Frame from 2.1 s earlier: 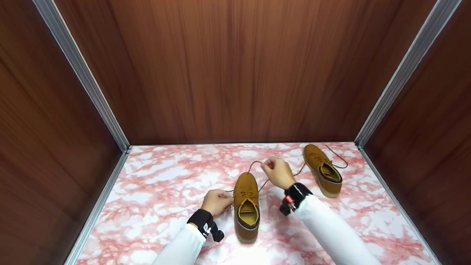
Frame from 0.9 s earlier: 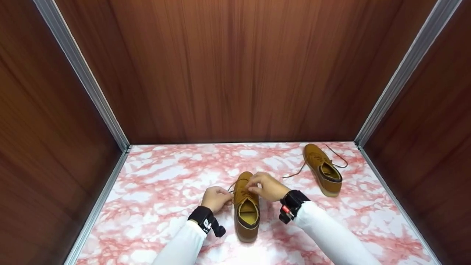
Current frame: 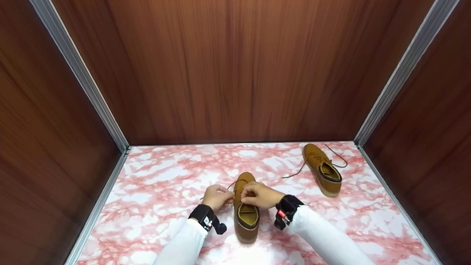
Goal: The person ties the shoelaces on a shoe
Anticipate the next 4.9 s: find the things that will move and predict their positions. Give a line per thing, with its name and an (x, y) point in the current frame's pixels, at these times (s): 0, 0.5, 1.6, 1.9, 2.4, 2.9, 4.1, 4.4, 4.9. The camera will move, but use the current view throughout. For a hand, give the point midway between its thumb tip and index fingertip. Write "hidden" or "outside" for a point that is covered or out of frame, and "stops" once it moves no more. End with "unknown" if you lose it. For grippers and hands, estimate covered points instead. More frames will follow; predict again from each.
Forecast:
brown shoelace: (238, 190) (236, 191) (237, 191) (237, 191) (237, 190) (238, 190) (246, 194) (246, 196) (247, 198)
left hand: (236, 191) (226, 187) (226, 189) (228, 191) (227, 190) (226, 187) (244, 195) (257, 212) (249, 206)
right hand: (246, 198) (246, 198) (247, 198) (247, 198) (247, 195) (248, 191) (257, 183) stops

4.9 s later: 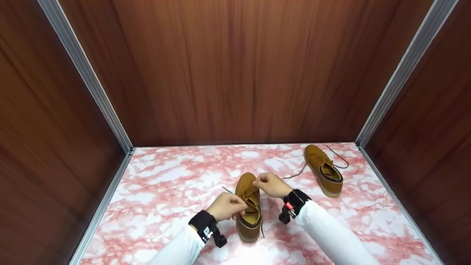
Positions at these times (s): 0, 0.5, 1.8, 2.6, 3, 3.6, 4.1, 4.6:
left hand: (250, 205) (245, 191) (253, 191) (249, 192) (250, 190) (251, 189) (249, 189) (246, 189)
right hand: (259, 183) (260, 183) (260, 177) (264, 198) (261, 205) stops

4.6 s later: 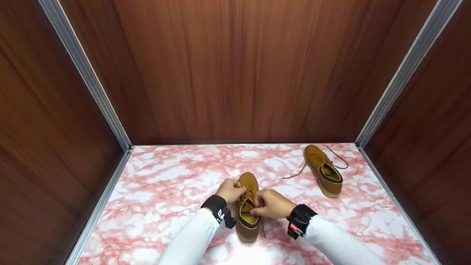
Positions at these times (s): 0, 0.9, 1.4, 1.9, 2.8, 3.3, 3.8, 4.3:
right hand: (259, 207) (260, 202) (265, 197) (264, 195) (253, 188) (256, 190) stops

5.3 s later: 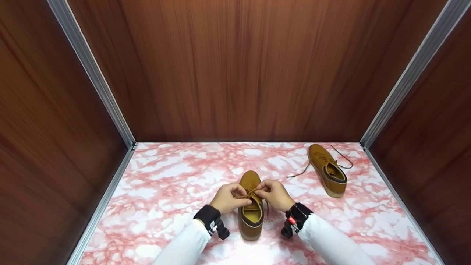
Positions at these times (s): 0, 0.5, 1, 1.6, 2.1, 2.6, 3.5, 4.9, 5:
left hand: (251, 195) (246, 184) (255, 190) (255, 191) (255, 191) (254, 191) (246, 187) (239, 189) (242, 188)
right hand: (260, 190) (259, 190) (259, 190) (266, 191) (262, 205) (259, 205) (267, 189) (277, 191) (276, 191)

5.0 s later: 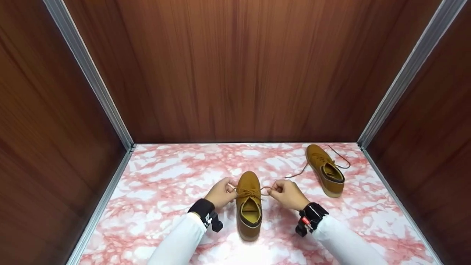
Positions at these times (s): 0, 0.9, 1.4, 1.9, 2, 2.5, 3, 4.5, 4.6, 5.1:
left hand: (240, 189) (239, 194) (237, 195) (234, 195) (233, 195) (228, 196) (226, 197) (244, 203) (245, 204) (247, 205)
right hand: (274, 191) (278, 189) (282, 189) (284, 190) (284, 191) (286, 192) (286, 194) (267, 205) (266, 207) (260, 212)

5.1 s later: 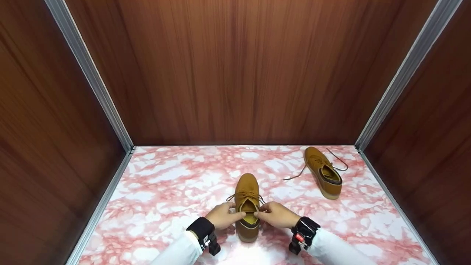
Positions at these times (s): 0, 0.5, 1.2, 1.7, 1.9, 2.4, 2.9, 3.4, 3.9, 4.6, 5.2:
tan lace-up shoe: (247, 207) (247, 206) (233, 184) (219, 170) stops
brown shoelace: (247, 197) (247, 196) (233, 179) (218, 164) stops
left hand: (246, 206) (247, 212) (231, 190) (217, 174) (214, 173) (213, 172) (214, 169) (216, 169) (226, 171) (252, 178) (268, 179)
right hand: (258, 213) (258, 214) (244, 191) (230, 175) (227, 175) (226, 176) (229, 177) (242, 179) (280, 174) (328, 173) (333, 182)

